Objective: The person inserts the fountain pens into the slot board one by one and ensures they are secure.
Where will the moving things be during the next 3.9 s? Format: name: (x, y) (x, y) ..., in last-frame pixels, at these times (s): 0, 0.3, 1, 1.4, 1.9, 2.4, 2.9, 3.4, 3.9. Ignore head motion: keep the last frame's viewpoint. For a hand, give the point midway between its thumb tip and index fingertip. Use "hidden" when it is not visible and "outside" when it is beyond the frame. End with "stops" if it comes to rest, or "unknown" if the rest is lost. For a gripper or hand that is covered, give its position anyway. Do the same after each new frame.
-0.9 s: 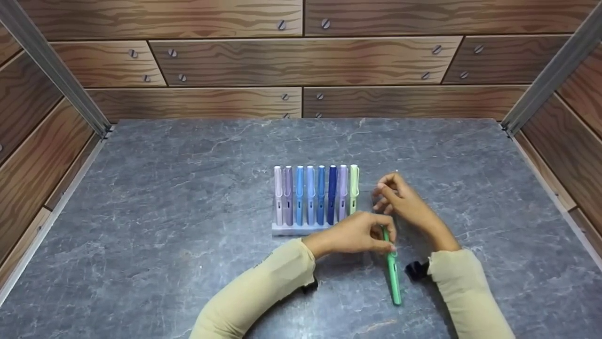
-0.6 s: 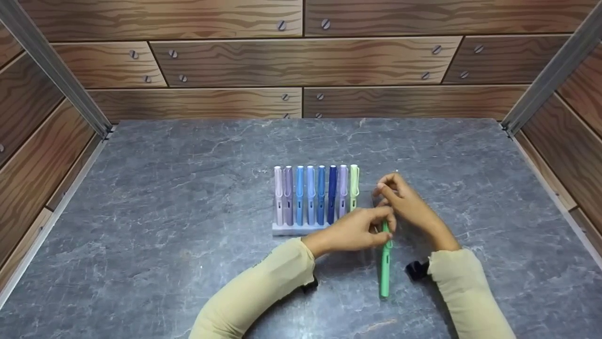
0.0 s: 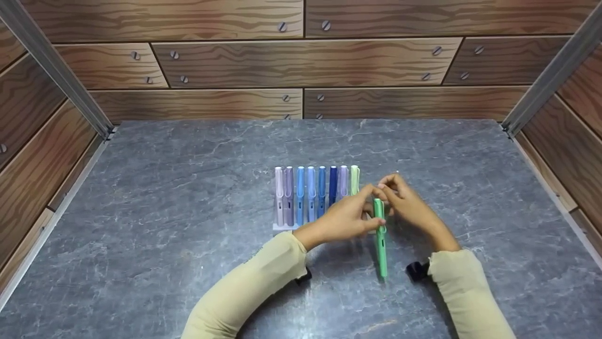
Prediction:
green fountain pen: (381, 238) (378, 230) (371, 207) (369, 201) stops
left hand: (391, 216) (388, 210) (383, 194) (382, 187) (378, 188) (381, 190) (384, 191) (383, 187) (380, 184)

